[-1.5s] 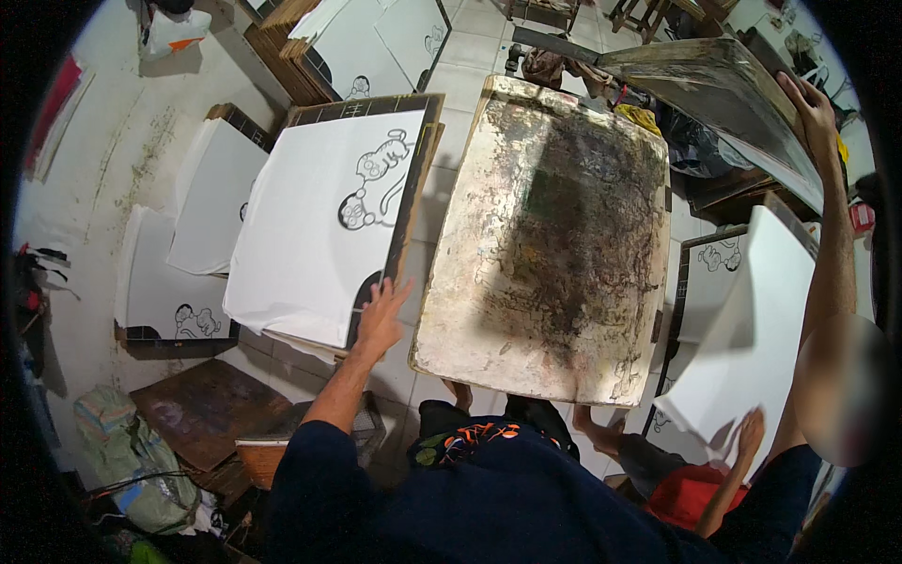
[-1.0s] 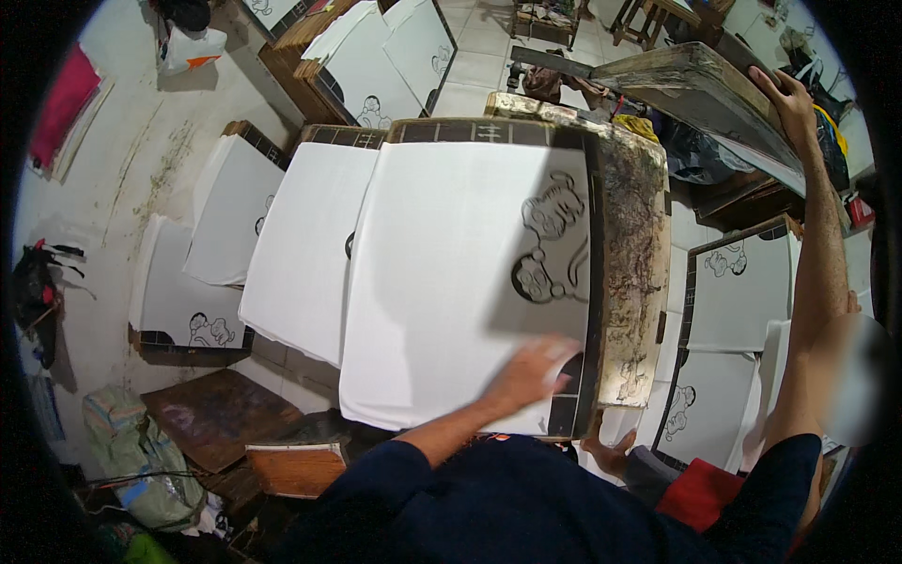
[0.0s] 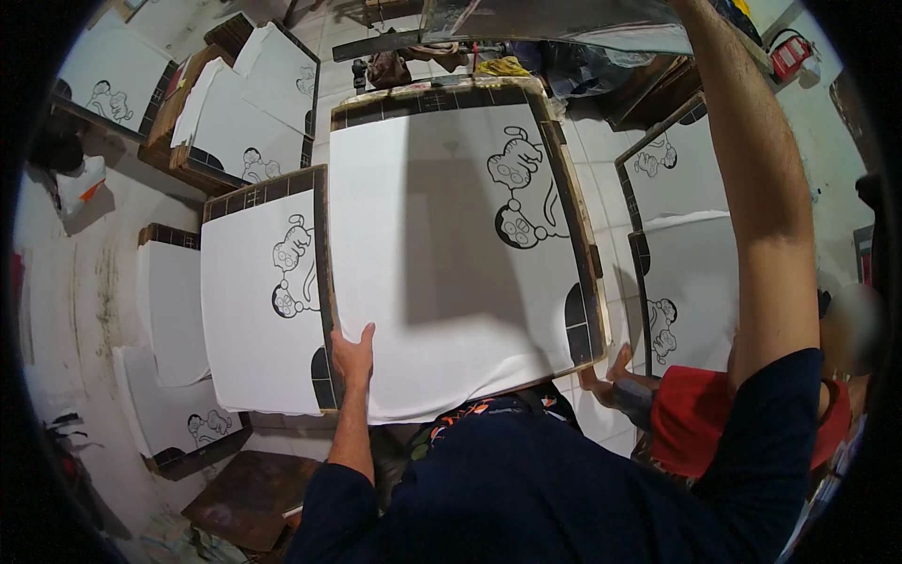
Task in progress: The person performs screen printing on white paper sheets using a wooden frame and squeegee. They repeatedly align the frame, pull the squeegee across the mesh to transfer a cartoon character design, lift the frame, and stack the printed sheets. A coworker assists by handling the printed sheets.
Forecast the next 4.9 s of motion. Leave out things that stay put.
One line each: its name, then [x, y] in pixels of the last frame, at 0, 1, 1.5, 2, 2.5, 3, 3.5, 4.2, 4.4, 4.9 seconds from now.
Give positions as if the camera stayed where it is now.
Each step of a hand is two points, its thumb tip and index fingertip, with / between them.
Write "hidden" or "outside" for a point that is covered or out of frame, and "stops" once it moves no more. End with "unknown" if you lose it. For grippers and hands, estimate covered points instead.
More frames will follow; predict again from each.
wooden screen printing frame: [578, 20] [556, 185] [544, 188] [545, 194] [548, 188] [547, 187] [544, 191] [557, 168] [554, 107] [576, 20]
dark wooden squeegee: hidden [542, 246] [507, 135] [517, 172] [538, 260] [539, 245] [494, 105] [560, 240] [585, 101] outside
left hand: [371, 325]/[345, 329] [449, 270]/[478, 271] [494, 309]/[452, 274] [492, 309]/[453, 273] [489, 298]/[451, 262] [491, 296]/[449, 261] [485, 308]/[447, 271] [508, 266]/[453, 224] [529, 182]/[450, 128] [358, 374]/[329, 355]
right hand: outside [523, 257]/[544, 236] [514, 148]/[508, 128] [523, 185]/[516, 162] [546, 276]/[539, 250] [546, 252]/[538, 231] [502, 114]/[494, 98] [557, 254]/[569, 223] [601, 116]/[624, 95] outside

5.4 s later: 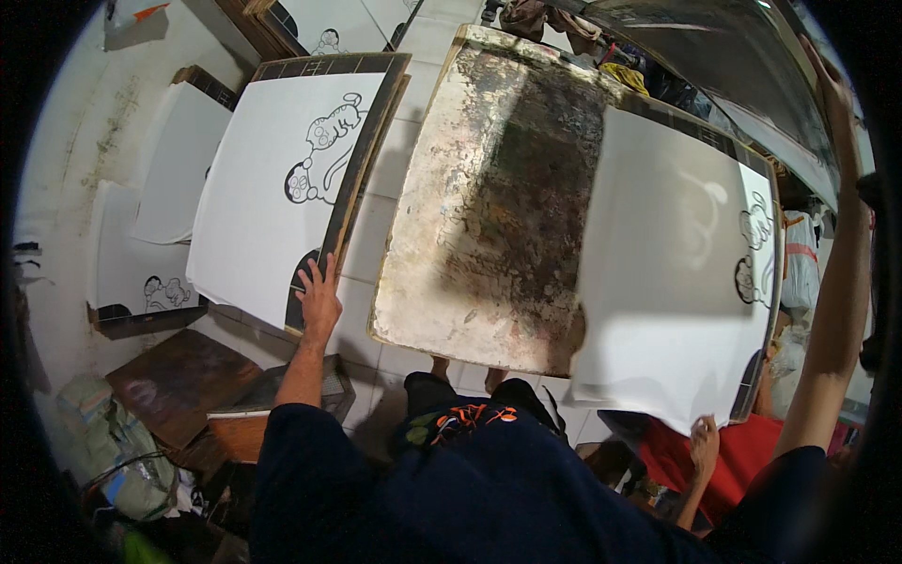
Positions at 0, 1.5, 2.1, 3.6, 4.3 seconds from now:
wooden screen printing frame: [733, 70] [775, 121] [765, 100] [615, 212] [626, 209]
dark wooden squeegee: hidden hidden hidden [608, 124] [586, 274]
board with white cartoon sheet: [289, 190] [508, 234] [508, 220] [531, 205] [531, 205]
left hand: [329, 298]/[328, 254] [388, 304]/[358, 300] [388, 286]/[345, 280] [525, 304]/[504, 250] [529, 292]/[508, 240]
right hand: [809, 44]/[806, 62] [791, 25]/[800, 52] unknown

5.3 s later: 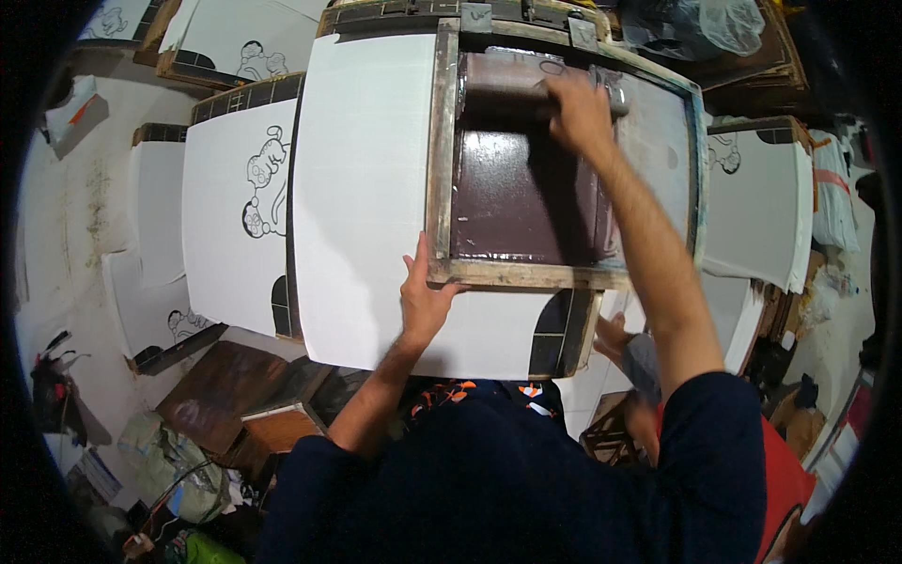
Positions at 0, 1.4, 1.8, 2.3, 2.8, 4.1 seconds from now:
wooden screen printing frame: [567, 162] outside outside outside outside [791, 29]
board with white cartoon sheet: [240, 211] [240, 211] [255, 211] [238, 216] [365, 254] [450, 195]
left hand: [460, 283]/[419, 233] [308, 246]/[277, 236] [314, 305]/[300, 277] [308, 277]/[298, 236] [477, 341]/[465, 307] [327, 281]/[299, 278]

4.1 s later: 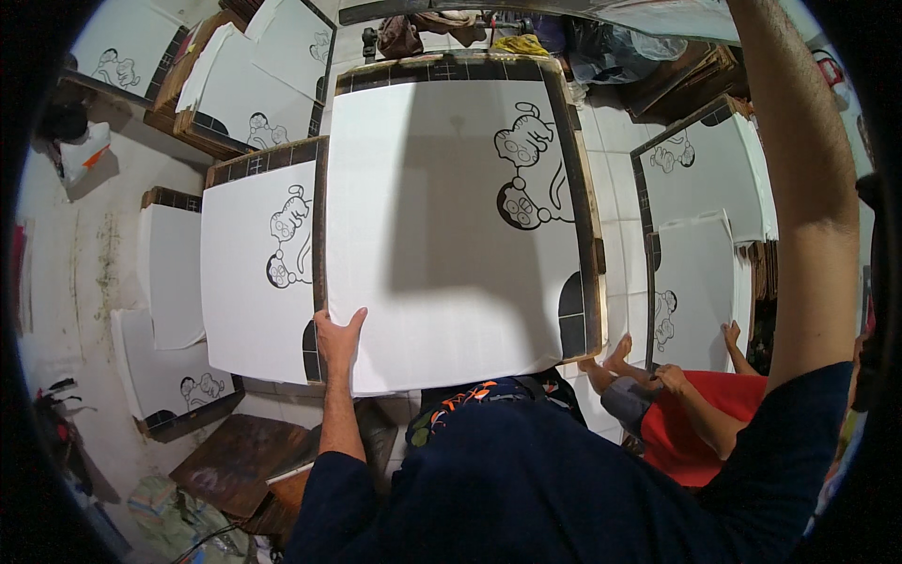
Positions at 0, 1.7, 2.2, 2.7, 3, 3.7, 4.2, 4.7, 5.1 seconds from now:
wooden screen printing frame: [662, 14] hidden [592, 137] [554, 173] stops
dark wooden squeegee: hidden hidden [575, 170] [535, 222] [517, 109] [537, 242] [542, 227] [537, 201] [509, 84]
board with white cartoon sheet: [458, 228] [461, 230] [439, 228] stops
left hand: [361, 309]/[331, 312] [364, 310]/[327, 309] [437, 216]/[479, 199] [492, 290]/[445, 259] [493, 298]/[449, 260] [489, 289]/[451, 252] [490, 281]/[446, 244] [487, 285]/[445, 247] [482, 289]/[444, 250]

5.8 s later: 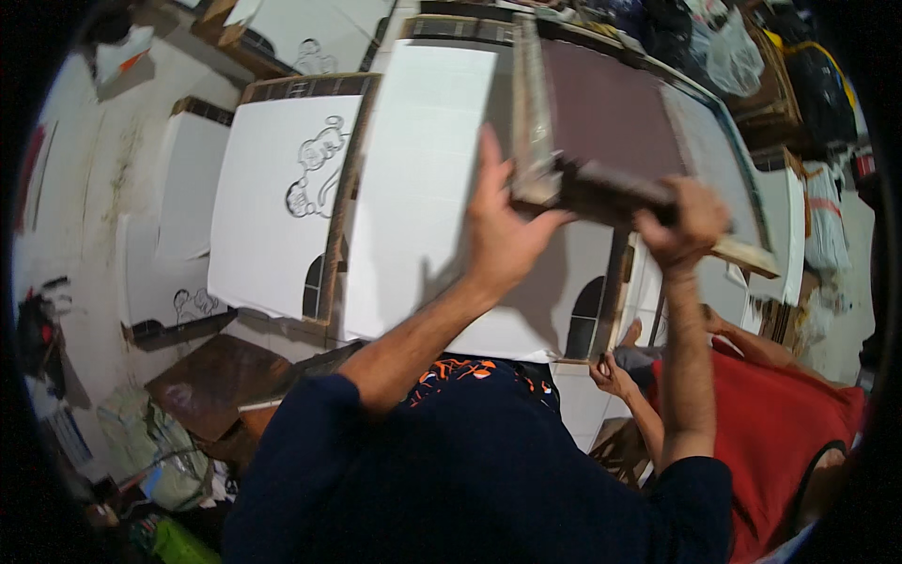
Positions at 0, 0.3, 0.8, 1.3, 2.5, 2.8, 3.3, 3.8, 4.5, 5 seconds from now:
wooden screen printing frame: [634, 138] [642, 29] [711, 1] outside [728, 26] [717, 24] [748, 59] [715, 50] [606, 174] [596, 177]
dark wooden squeegee: [627, 195] [730, 24] hidden hidden hidden hidden hidden [721, 33] [569, 229] [579, 89]
board with white cartoon sheet: [286, 200] [286, 200] [294, 199] [289, 201] [456, 216] [491, 202] [492, 201] [480, 186] stops
left hand: [564, 212]/[481, 131] [388, 150]/[356, 133] [342, 294]/[321, 260] [329, 291]/[323, 256] [356, 294]/[337, 294] [382, 279]/[354, 276] [379, 269]/[345, 263] [432, 216]/[391, 193] [503, 262]/[464, 229] [502, 279]/[475, 230]
right hand: [634, 206]/[663, 180] [740, 43]/[760, 38] unknown

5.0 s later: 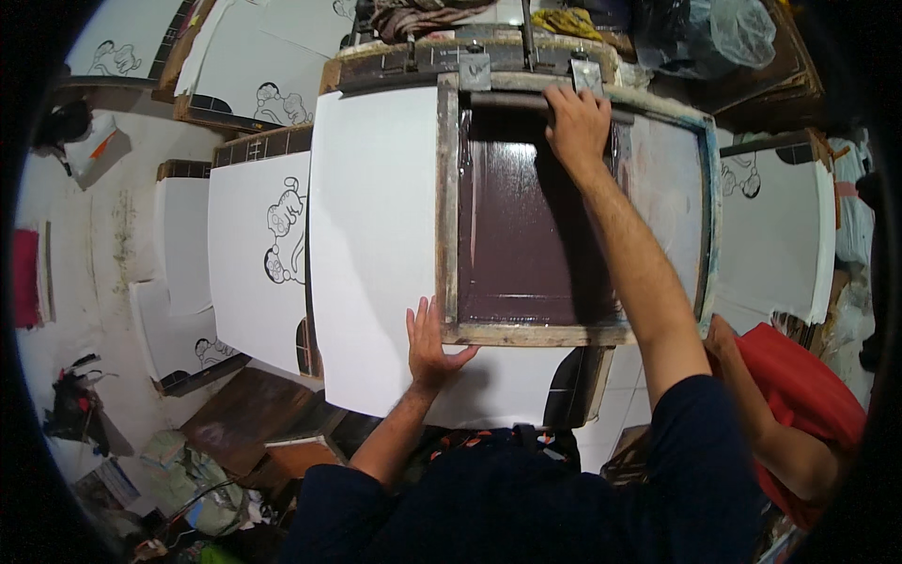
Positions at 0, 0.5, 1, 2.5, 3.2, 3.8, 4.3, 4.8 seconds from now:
dark wooden squeegee: [543, 106] [526, 194] [541, 258] [560, 215] [549, 140] [547, 294] [545, 315] [550, 291]
right hand: [552, 125]/[549, 95] [542, 201]/[519, 180] [549, 260]/[537, 244] [565, 224]/[564, 201] [562, 150]/[556, 122] [555, 309]/[552, 284] [552, 339]/[550, 308] [558, 301]/[555, 277]

